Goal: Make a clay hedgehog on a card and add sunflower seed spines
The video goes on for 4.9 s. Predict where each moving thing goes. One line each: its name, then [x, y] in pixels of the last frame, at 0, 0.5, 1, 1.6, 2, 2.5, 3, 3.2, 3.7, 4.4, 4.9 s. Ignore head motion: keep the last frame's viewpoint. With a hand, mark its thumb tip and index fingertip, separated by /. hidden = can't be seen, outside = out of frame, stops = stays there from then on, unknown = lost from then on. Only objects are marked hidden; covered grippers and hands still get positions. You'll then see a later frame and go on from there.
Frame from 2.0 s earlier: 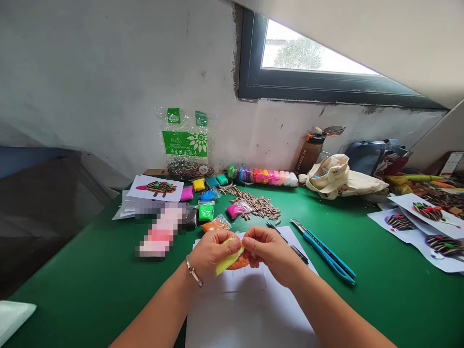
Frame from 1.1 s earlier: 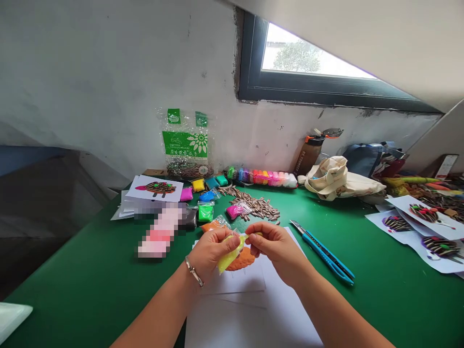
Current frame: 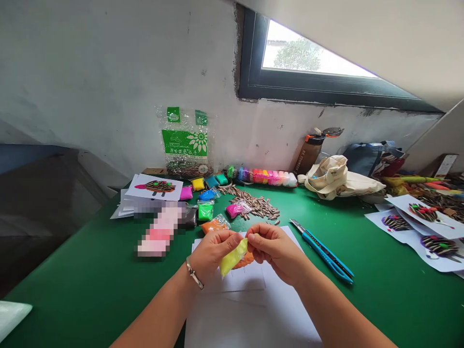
bag of pale yellow clay: [233, 256] [234, 258] [234, 263] [233, 259] [230, 252] [232, 251] [232, 251] [232, 250] [238, 222] stops
small piece of yellow clay: hidden hidden hidden hidden hidden hidden hidden hidden [262, 239] [248, 241] [241, 235]
left hand: [242, 236]/[247, 245] [246, 237]/[248, 250] [249, 242]/[248, 255] [247, 237]/[242, 248] [238, 228]/[235, 244] [239, 228]/[238, 240] [238, 227]/[238, 240] [240, 229]/[240, 238] [229, 225]/[229, 221] [247, 243]/[253, 243] [242, 232]/[245, 235]
right hand: [248, 235]/[250, 242] [246, 238]/[249, 245] [241, 241]/[249, 246] [243, 240]/[247, 248] [243, 236]/[244, 243] [242, 244]/[242, 251] [247, 239]/[254, 247] [248, 240]/[256, 246] [258, 214]/[253, 222] [265, 216]/[239, 216] [242, 242]/[233, 232]

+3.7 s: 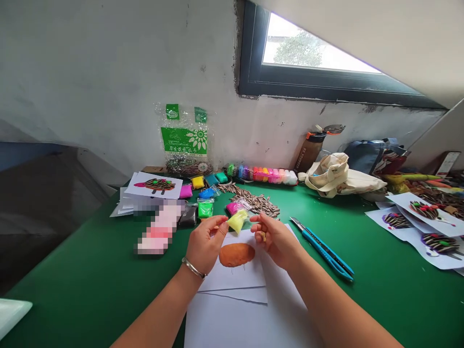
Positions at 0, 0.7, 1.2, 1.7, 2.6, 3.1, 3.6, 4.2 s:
small piece of yellow clay: [262, 237] [248, 239] [241, 233] [239, 232] [238, 235] [240, 237] stops
left hand: [229, 223]/[229, 219] [247, 241]/[253, 241] [242, 230]/[245, 233] [244, 232]/[244, 239] [240, 228]/[243, 241] [244, 233]/[242, 242] [242, 230]/[241, 242] [247, 236]/[243, 247]
right hand: [258, 212]/[253, 220] [265, 214]/[239, 214] [242, 240]/[233, 230] [245, 236]/[235, 235] [243, 237]/[236, 239] [243, 237]/[240, 241] [242, 234]/[241, 242] [242, 233]/[240, 241]

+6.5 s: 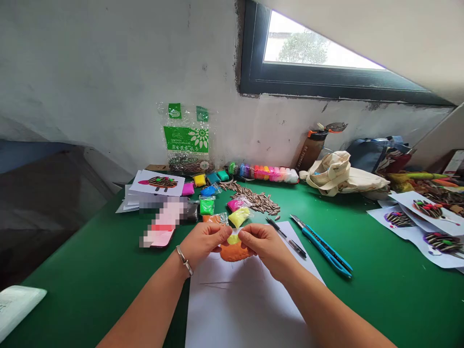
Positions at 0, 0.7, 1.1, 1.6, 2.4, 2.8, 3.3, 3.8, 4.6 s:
small piece of yellow clay: [233, 238] [216, 255] [217, 253] [213, 254] [215, 256] [216, 257] [217, 256] [217, 256] hidden
left hand: [236, 229]/[233, 243] [216, 248]/[211, 264] [213, 248]/[209, 262] [208, 245]/[210, 253] [211, 259]/[214, 262] [214, 263]/[215, 269] [215, 267]/[218, 266] [217, 266]/[221, 255] [220, 269]/[223, 260]
right hand: [238, 233]/[238, 241] [237, 243]/[230, 246] [232, 257]/[224, 257] [227, 257]/[221, 256] [227, 255]/[220, 252] [227, 261]/[219, 256] [225, 262]/[219, 258] [231, 253]/[226, 257] [231, 259]/[224, 257]

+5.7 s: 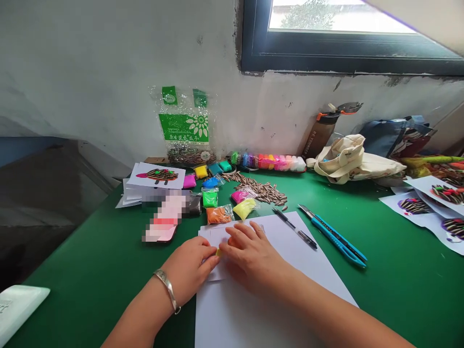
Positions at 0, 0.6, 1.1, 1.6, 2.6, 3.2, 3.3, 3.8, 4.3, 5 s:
left hand: [217, 254]/[218, 266] [218, 262]/[219, 267] [219, 263]/[220, 266] [219, 267]/[221, 268] [220, 267]/[221, 266] [220, 268]/[222, 266] [221, 269]/[223, 267] [221, 268]/[223, 266] [221, 265]/[222, 265] [217, 262]/[220, 263]
right hand: [231, 262]/[222, 250] [230, 264]/[222, 253] [233, 265]/[223, 251] [235, 270]/[224, 261] [235, 265]/[231, 264] [238, 265]/[229, 261] [239, 267]/[227, 258] [238, 269]/[225, 252] [239, 266]/[227, 249] [232, 285]/[218, 262]

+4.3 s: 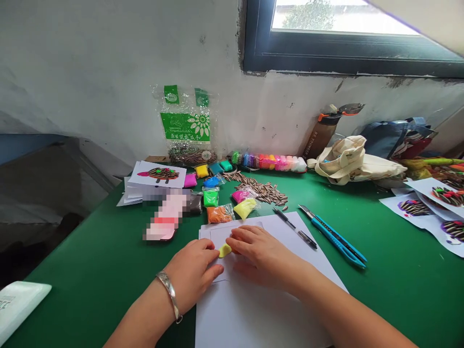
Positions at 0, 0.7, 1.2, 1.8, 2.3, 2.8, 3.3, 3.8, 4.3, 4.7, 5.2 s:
left hand: [221, 264]/[222, 264] [217, 261]/[220, 262] [219, 269]/[222, 262] [221, 275]/[224, 257] [223, 267]/[226, 254] [223, 268]/[228, 252] [226, 262]/[230, 243] [229, 263]/[231, 240] [232, 260]/[231, 237] [233, 256]/[231, 236] [229, 261]/[228, 238]
right hand: [239, 265]/[227, 248] [232, 283]/[218, 261] [233, 277]/[222, 263] [237, 284]/[223, 258] [239, 279]/[227, 251] [238, 275]/[228, 252] [244, 266]/[231, 250] [246, 257]/[241, 234] stops

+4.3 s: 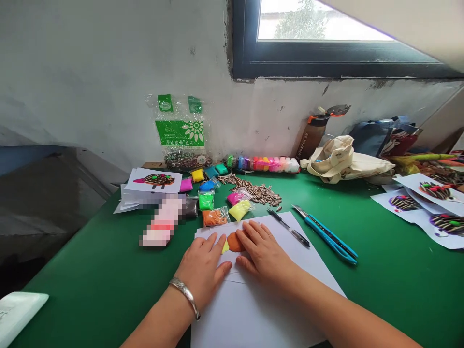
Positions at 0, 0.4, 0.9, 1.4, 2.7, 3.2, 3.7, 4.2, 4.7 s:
left hand: [227, 262]/[227, 240] [228, 258]/[227, 238] [225, 264]/[224, 240] [225, 265]/[224, 240] [224, 275]/[218, 245] [225, 276]/[220, 245] unknown

